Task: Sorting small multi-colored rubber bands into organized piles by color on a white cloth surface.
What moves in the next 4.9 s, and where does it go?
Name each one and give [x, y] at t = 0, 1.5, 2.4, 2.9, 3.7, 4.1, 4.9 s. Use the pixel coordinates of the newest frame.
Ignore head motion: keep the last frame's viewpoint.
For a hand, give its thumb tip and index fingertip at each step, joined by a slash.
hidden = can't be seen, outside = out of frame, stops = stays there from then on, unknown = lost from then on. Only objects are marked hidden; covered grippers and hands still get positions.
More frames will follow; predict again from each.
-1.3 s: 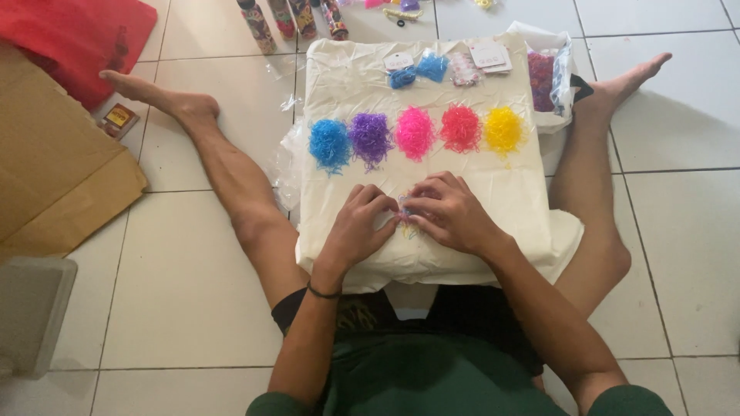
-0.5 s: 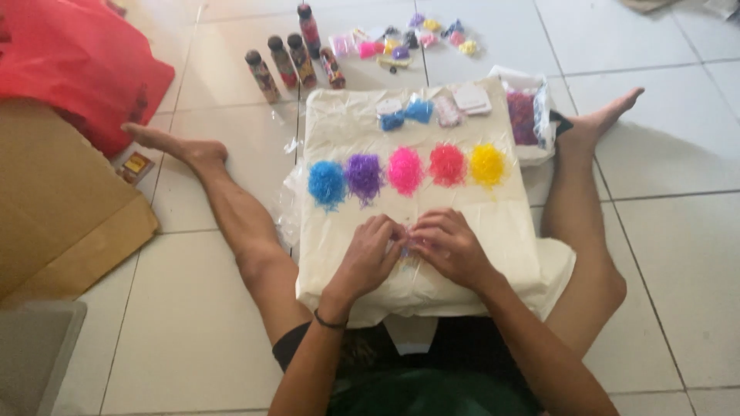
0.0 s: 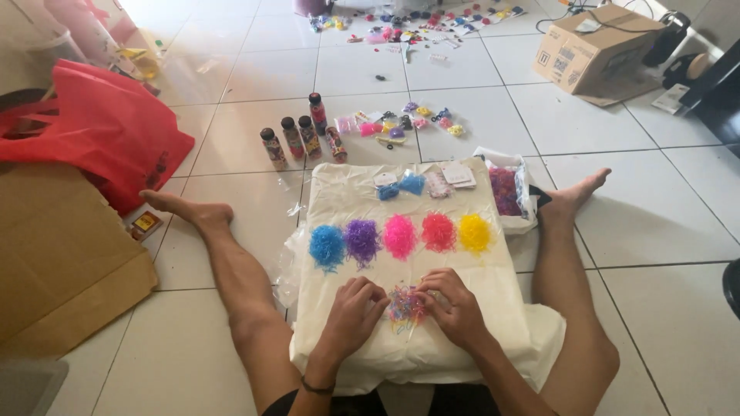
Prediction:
left hand: [388, 303]/[383, 301] [384, 299]/[386, 296] [412, 289]/[411, 287] [383, 295]/[384, 293] [381, 297]/[385, 295] [412, 288]/[415, 284] [417, 289]/[414, 286]

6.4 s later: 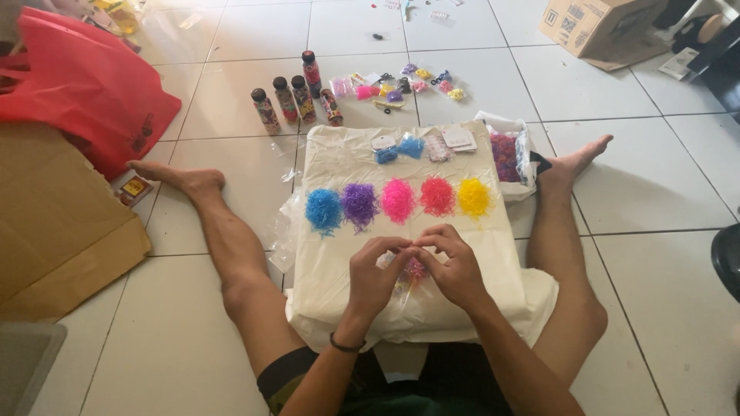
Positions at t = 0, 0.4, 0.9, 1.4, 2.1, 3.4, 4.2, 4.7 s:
small pink rubber band: [414, 245] [413, 246] [409, 239] [409, 235] [407, 240] [404, 249] [399, 183] hidden
left hand: [415, 251]/[412, 244] [411, 249]/[409, 247] [406, 242]/[406, 242] [406, 238]/[405, 237] [409, 240]/[408, 235] [401, 253]/[405, 253] [363, 241]/[365, 237] [360, 243]/[361, 238]
right hand: [412, 252]/[411, 247] [414, 252]/[413, 251] [413, 245]/[414, 243] [410, 236]/[413, 234] [410, 247]/[409, 242] [404, 251]/[406, 253] [398, 186]/[403, 186] [401, 189]/[406, 186]

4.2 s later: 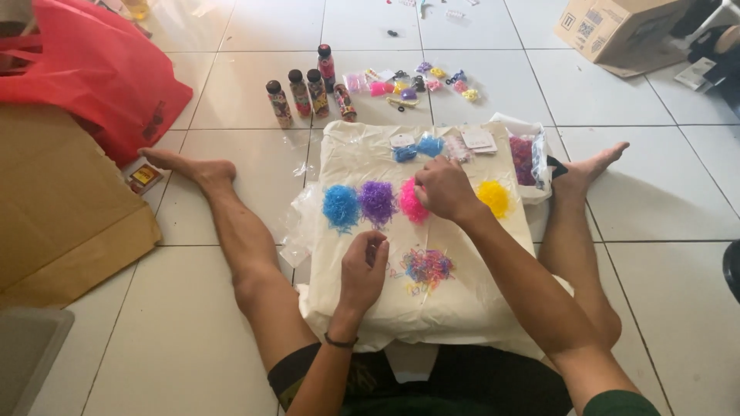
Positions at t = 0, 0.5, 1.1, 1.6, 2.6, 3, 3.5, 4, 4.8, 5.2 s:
left hand: [384, 242]/[385, 238] [381, 244]/[382, 239] [413, 268]/[413, 245] [431, 286]/[434, 261] [422, 279]/[428, 272] [423, 281]/[429, 269] [423, 278]/[426, 269] [422, 263]/[423, 255] [432, 270]/[425, 271] [429, 265]/[427, 265]
right hand: [415, 188]/[421, 187] [422, 191]/[426, 188] [451, 258]/[467, 212] [434, 270]/[435, 246] [437, 284]/[433, 278] [437, 282]/[436, 275] [448, 275]/[440, 264] [446, 270]/[442, 261] [443, 276]/[440, 267] [441, 276]/[443, 262]

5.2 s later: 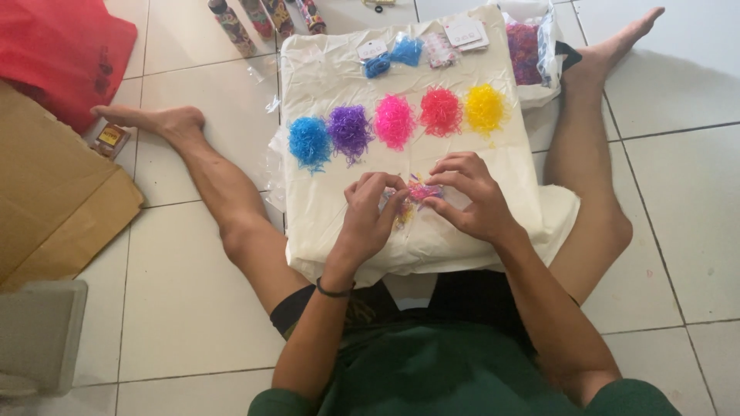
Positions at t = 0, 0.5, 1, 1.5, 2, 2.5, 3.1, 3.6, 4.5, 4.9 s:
small pink rubber band: hidden [407, 187] [398, 105] hidden hidden hidden hidden hidden hidden hidden
left hand: [410, 191]/[408, 191] [408, 186]/[405, 184] [363, 168]/[365, 163] [371, 175]/[372, 170] [402, 193]/[402, 189] [423, 200]/[419, 197] [420, 194]/[421, 191] [408, 185]/[406, 184] [407, 182]/[403, 174] [406, 186]/[398, 175]
right hand: [425, 202]/[426, 185] [412, 190]/[411, 187] [399, 107]/[401, 105] [430, 149]/[429, 149] [422, 205]/[425, 184] [428, 204]/[430, 193] [425, 198]/[424, 188] [429, 185]/[427, 183] [411, 183]/[407, 184] [415, 176]/[415, 182]

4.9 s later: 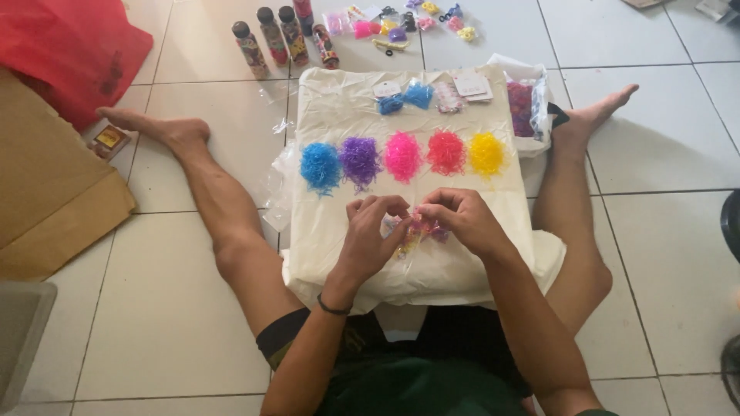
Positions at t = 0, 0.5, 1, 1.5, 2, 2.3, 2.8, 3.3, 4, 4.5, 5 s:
small pink rubber band: [416, 214] [414, 171] [408, 141] hidden hidden hidden hidden hidden hidden hidden hidden
small pink rubber band: hidden hidden hidden hidden hidden hidden hidden hidden [420, 227] [415, 227] [416, 213]
left hand: [414, 218]/[408, 207] [399, 208]/[399, 206] [384, 205]/[384, 200] [380, 210]/[393, 205] [407, 227]/[410, 214] [429, 234]/[427, 228] [419, 230]/[417, 228] [422, 228]/[418, 228] [421, 230]/[416, 229] [413, 226]/[411, 230] [417, 214]/[414, 216]
right hand: [422, 210]/[419, 215] [418, 172]/[418, 170] [412, 146]/[412, 142] [433, 220]/[428, 202] [431, 242]/[432, 222] [431, 240]/[432, 225] [431, 243]/[431, 224] [429, 238]/[429, 219] [425, 233]/[422, 226] [419, 230]/[416, 229] [421, 218]/[418, 215]

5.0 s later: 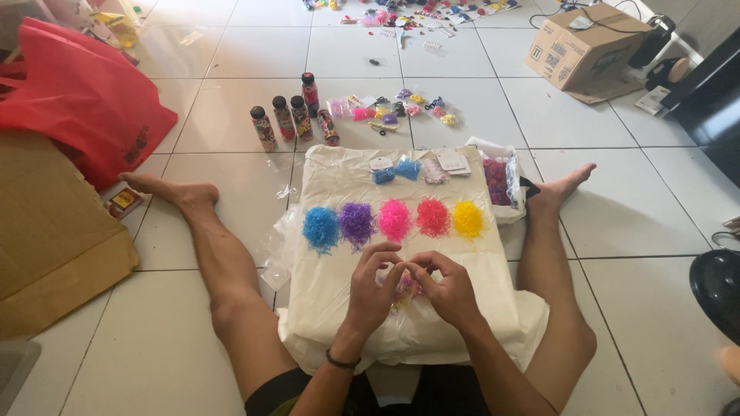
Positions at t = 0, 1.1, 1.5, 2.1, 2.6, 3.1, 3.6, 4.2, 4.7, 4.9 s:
small pink rubber band: [405, 263] [407, 263] [407, 264] [409, 207] hidden hidden hidden hidden hidden hidden
left hand: [405, 263]/[403, 265] [407, 267]/[404, 266] [400, 259]/[400, 261] [373, 252]/[373, 252] [372, 256]/[372, 253] [375, 260]/[381, 257] [377, 260]/[381, 256] [396, 275]/[394, 266] [390, 271]/[391, 266] [391, 270]/[392, 267]
right hand: [409, 269]/[407, 266] [410, 265]/[410, 264] [409, 267]/[407, 266] [413, 210]/[414, 207] [423, 208]/[421, 204] [408, 282]/[405, 271] [401, 281]/[400, 277] [402, 273]/[398, 269] [410, 275]/[404, 270] [403, 273]/[403, 265]

